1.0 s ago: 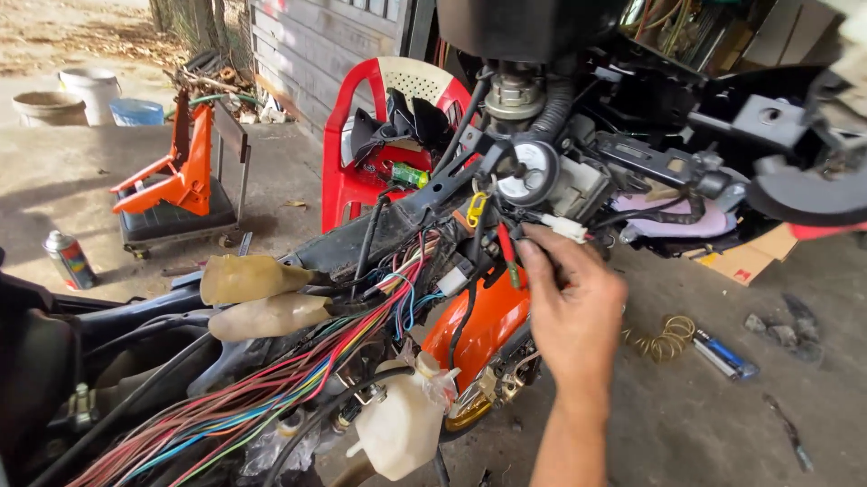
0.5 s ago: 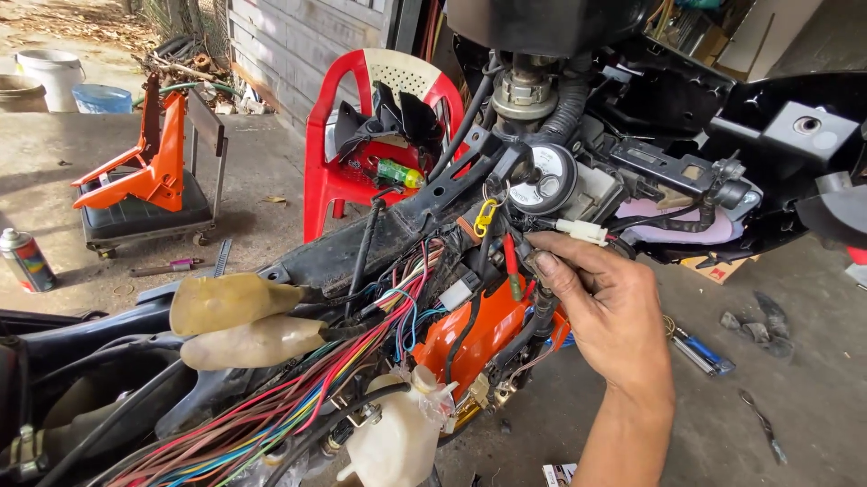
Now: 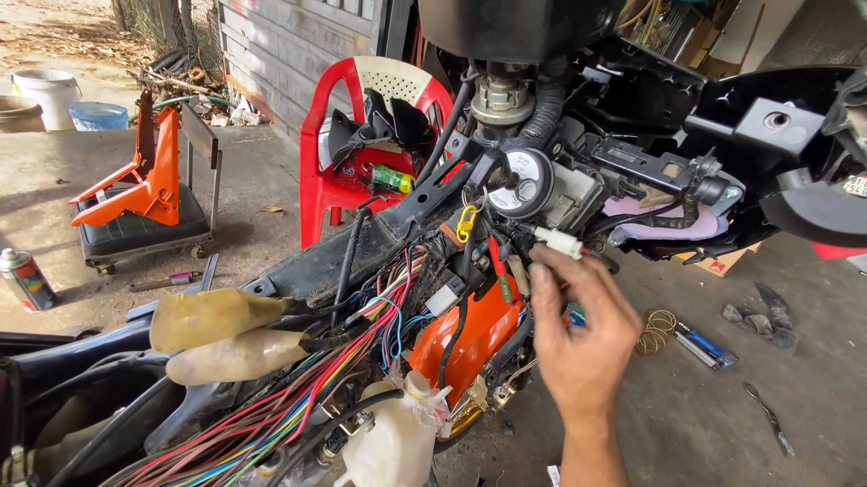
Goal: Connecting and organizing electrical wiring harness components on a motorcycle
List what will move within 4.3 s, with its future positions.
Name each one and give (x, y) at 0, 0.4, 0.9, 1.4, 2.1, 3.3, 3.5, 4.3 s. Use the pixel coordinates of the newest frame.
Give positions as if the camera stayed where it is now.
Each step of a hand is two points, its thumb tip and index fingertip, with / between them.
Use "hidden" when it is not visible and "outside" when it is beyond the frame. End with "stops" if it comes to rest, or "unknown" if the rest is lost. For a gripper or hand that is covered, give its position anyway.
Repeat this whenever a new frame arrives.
red and black wires with bullet connectors: (503, 271) (503, 271) (503, 271) (505, 282) (510, 298) (526, 292) (536, 306) (535, 316)
black sleeved harness lead: (538, 257) (535, 299) (535, 299) (518, 319) (568, 300) (573, 285) (567, 308) (562, 314)
right hand: (535, 272)/(539, 255) (478, 337)/(511, 302) (543, 342)/(552, 320) (510, 350)/(522, 350) (580, 316)/(576, 295) (574, 292)/(590, 282) (568, 325)/(574, 313) (566, 321)/(562, 310)

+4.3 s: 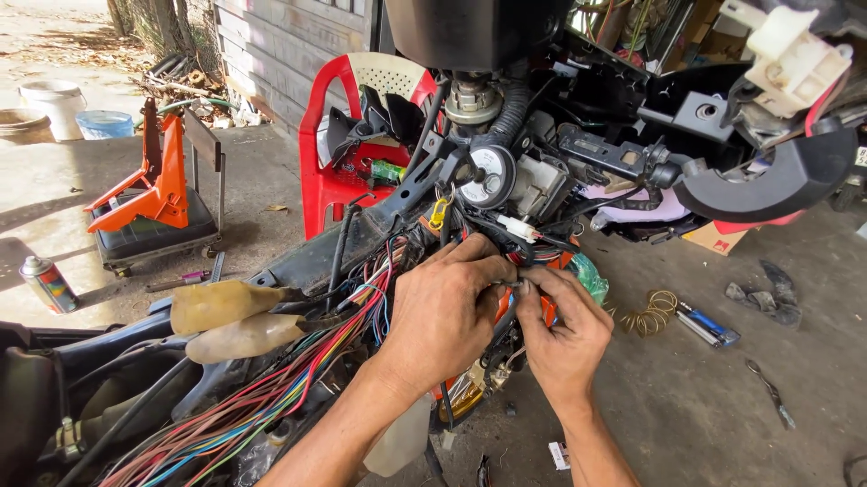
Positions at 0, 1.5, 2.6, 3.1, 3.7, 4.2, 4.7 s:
red and black wires with bullet connectors: (504, 281) (504, 276) (517, 253) (496, 259) (502, 252) (484, 238) (477, 260)
black sleeved harness lead: (524, 277) (528, 275) (536, 250) (526, 257) (532, 244) (534, 215) (530, 244)
left hand: (487, 291)/(509, 282) (494, 281)/(519, 275) (510, 250)/(510, 255) (494, 251)/(511, 247) (503, 248)/(511, 237) (498, 273)/(498, 255) (497, 279)/(505, 277)
right hand: (527, 283)/(524, 274) (527, 284)/(526, 268) (549, 278)/(558, 273) (512, 274)/(515, 260) (520, 268)/(518, 253) (532, 226)/(530, 229) (529, 263)/(525, 260)

